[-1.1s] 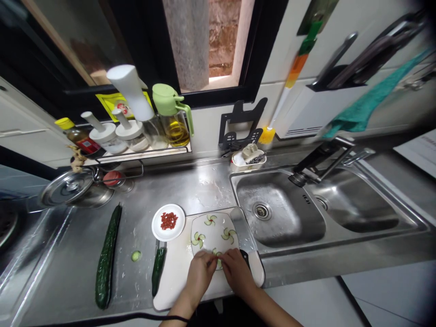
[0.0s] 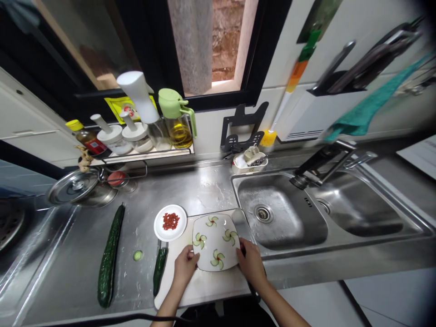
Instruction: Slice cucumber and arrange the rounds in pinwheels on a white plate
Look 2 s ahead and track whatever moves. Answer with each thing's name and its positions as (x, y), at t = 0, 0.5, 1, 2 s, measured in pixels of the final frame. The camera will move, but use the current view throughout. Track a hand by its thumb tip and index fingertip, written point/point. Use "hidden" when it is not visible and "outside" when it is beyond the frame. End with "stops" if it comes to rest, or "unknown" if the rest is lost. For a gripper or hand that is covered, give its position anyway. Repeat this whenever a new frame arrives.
white plate with cucumber pinwheels: (216, 242) (215, 241) (207, 234) (207, 232)
left hand: (199, 251)/(198, 250) (198, 250)/(196, 250) (189, 245)/(187, 244) (187, 245)/(186, 240)
right hand: (240, 248)/(237, 240) (239, 246)/(236, 242) (231, 237)/(231, 232) (226, 235)/(225, 221)

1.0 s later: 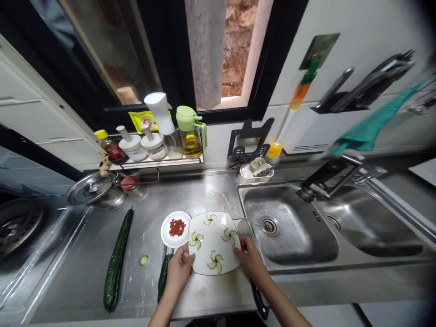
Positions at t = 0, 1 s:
right hand: (237, 247)/(237, 242) (232, 245)/(231, 230)

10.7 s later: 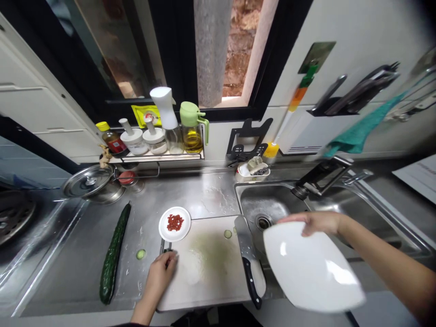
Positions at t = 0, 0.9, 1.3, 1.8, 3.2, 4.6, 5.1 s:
empty square white plate: (312, 268) (216, 201) stops
black-handled kitchen knife: (247, 255) (247, 255) (247, 255) (247, 255) (247, 237) (223, 239) (229, 245)
left hand: (174, 257)/(176, 255) (175, 256)/(177, 255) (175, 255)/(177, 255) (176, 255)/(177, 255) (215, 262)/(217, 250) (215, 262)/(216, 254) (213, 263)/(217, 257)
right hand: (302, 210)/(291, 208) (227, 205)/(232, 194) (225, 205)/(230, 195) (224, 206)/(230, 197) (251, 264)/(250, 253) (241, 269)/(229, 258) (256, 284)/(237, 271)

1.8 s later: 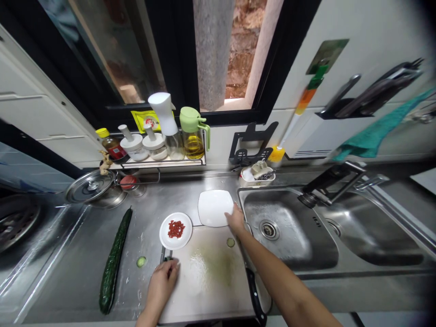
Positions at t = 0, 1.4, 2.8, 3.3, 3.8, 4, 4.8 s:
black-handled kitchen knife: (250, 275) (251, 250) (225, 251) (231, 258) (233, 263) (233, 263) (231, 255)
left hand: (176, 265)/(178, 265) (217, 273)/(219, 260) (216, 273)/(218, 264) (215, 274)/(219, 267) stops
right hand: (227, 213)/(232, 203) (255, 277)/(254, 264) (244, 282)/(231, 269) (260, 301)/(240, 284) (262, 310)/(241, 291) (262, 309)/(242, 292) (257, 295)/(242, 289)

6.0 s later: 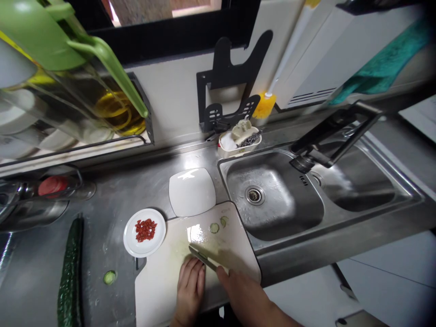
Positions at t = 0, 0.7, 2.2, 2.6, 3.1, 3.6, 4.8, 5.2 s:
black-handled kitchen knife: (206, 257) (204, 253) (213, 264) (208, 261) (205, 257) (208, 253) (213, 266) (209, 262)
right hand: (235, 281)/(221, 275) (237, 280)/(221, 269) (247, 291)/(229, 286) (241, 285)/(228, 283) (235, 282)/(221, 275) (238, 282)/(221, 269) (246, 292)/(229, 285) (241, 286)/(225, 281)

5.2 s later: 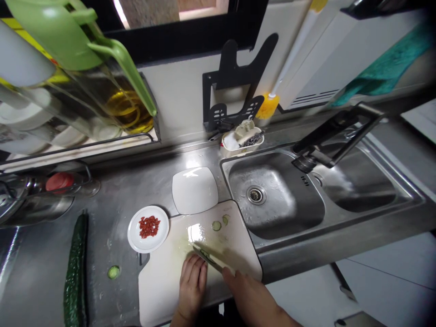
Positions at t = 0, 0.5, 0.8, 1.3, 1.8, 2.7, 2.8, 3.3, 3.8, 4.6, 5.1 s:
black-handled kitchen knife: (211, 259) (206, 253) (205, 252) (218, 262) (219, 265) (212, 261) (211, 259) (207, 254) (211, 257) (218, 262) (216, 261)
thin round cucumber slice: hidden hidden hidden hidden hidden hidden hidden (207, 251) (211, 248) (217, 242) (217, 242)
right hand: (243, 282)/(227, 277) (236, 277)/(223, 272) (234, 275)/(222, 271) (255, 292)/(233, 281) (255, 293)/(235, 285) (245, 286)/(229, 279) (243, 284)/(227, 278) (238, 278)/(224, 273) unknown

